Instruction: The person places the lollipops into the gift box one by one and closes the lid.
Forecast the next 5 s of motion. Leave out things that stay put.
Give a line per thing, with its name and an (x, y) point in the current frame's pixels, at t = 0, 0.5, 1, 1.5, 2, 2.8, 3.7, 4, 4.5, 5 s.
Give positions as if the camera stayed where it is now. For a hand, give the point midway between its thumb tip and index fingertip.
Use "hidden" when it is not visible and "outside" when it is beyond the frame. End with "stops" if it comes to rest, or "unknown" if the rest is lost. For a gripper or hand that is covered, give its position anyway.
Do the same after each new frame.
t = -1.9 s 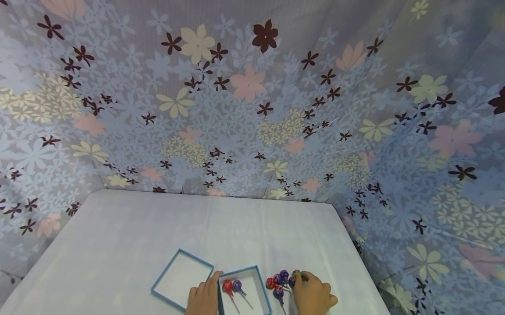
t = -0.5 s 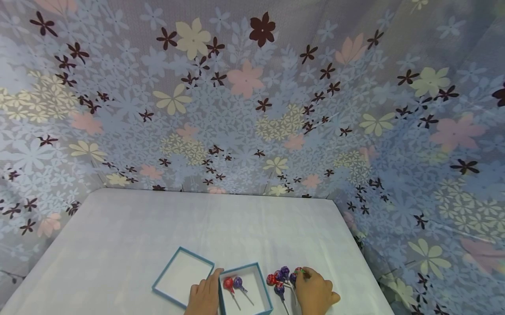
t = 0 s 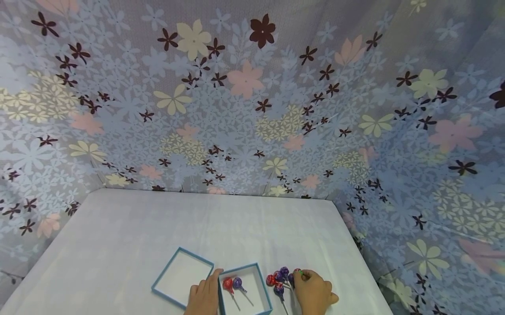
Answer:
green lollipop: (298, 273) (300, 273) (300, 270) (286, 266) (279, 266) (273, 264) (252, 273) (250, 273) (247, 275) (245, 277)
right hand: (307, 275) (307, 274) (305, 270) (291, 265) (285, 263) (278, 262) (256, 271) (255, 271) (252, 273) (250, 273)

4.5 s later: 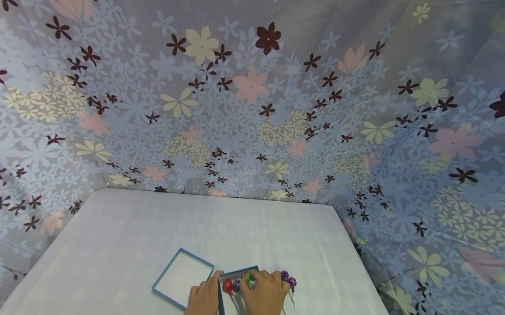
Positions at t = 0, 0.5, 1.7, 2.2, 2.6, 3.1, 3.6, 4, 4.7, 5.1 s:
right hand: (252, 275) (251, 276) (251, 277) (264, 268) (286, 265) (301, 273) (300, 275) (300, 278) (300, 284) (299, 285)

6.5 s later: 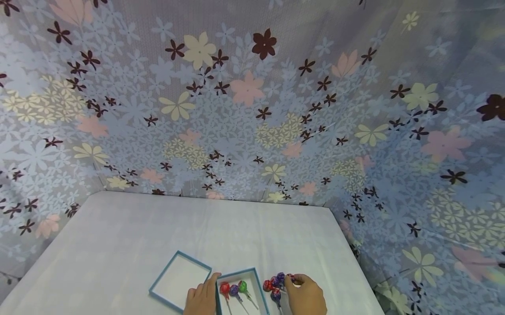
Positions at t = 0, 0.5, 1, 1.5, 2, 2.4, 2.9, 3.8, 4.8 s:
purple lollipop: (290, 278) (278, 272) (267, 271) (245, 277) (234, 284) (231, 287) (229, 290) (226, 293) (224, 296)
left hand: (233, 290) (229, 290) (228, 290) (228, 286) (224, 284) stops
right hand: (298, 279) (283, 272) (273, 271) (249, 276) (239, 283) (237, 286) (233, 290) (233, 292) (234, 298)

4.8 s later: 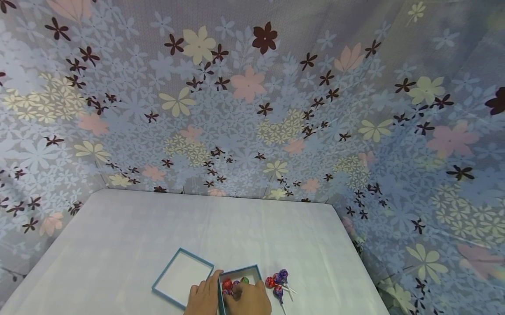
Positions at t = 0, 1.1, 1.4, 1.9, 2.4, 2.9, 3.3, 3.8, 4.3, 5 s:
left hand: (225, 281) (227, 281) (225, 284) (234, 288) (233, 286) (234, 288) (234, 288) (230, 283) stops
right hand: (236, 295) (250, 276) (258, 274) (276, 270) (278, 276) (278, 279) (278, 280) (278, 283) (283, 286) (284, 290)

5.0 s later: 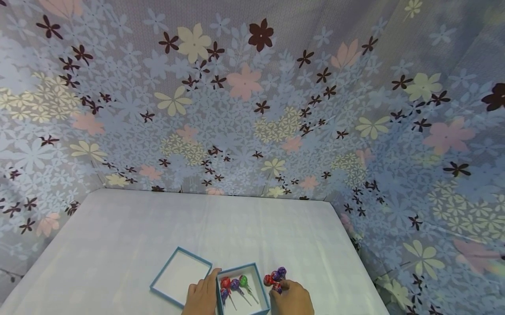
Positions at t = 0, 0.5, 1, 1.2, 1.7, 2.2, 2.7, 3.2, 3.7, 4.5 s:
purple lollipop: (277, 287) (277, 286) (276, 282) (276, 282) (277, 278) (278, 277) (277, 273) (265, 274) (255, 277) (247, 281)
right hand: (283, 288) (283, 286) (282, 282) (282, 282) (283, 279) (283, 277) (281, 272) (269, 274) (259, 276) (250, 279)

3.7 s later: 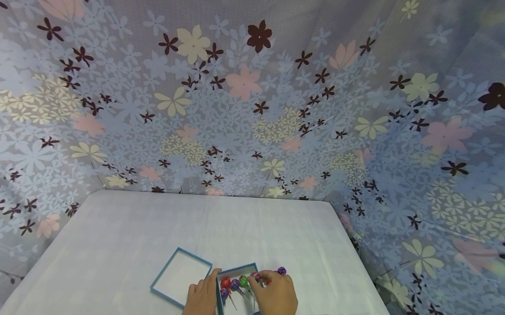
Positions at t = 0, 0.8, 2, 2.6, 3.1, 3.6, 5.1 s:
purple lollipop: (255, 277) (247, 280) (246, 283) (246, 285) (246, 287) stops
right hand: (259, 276) (250, 279) (249, 283) (249, 286) (249, 287) (256, 271) (271, 275)

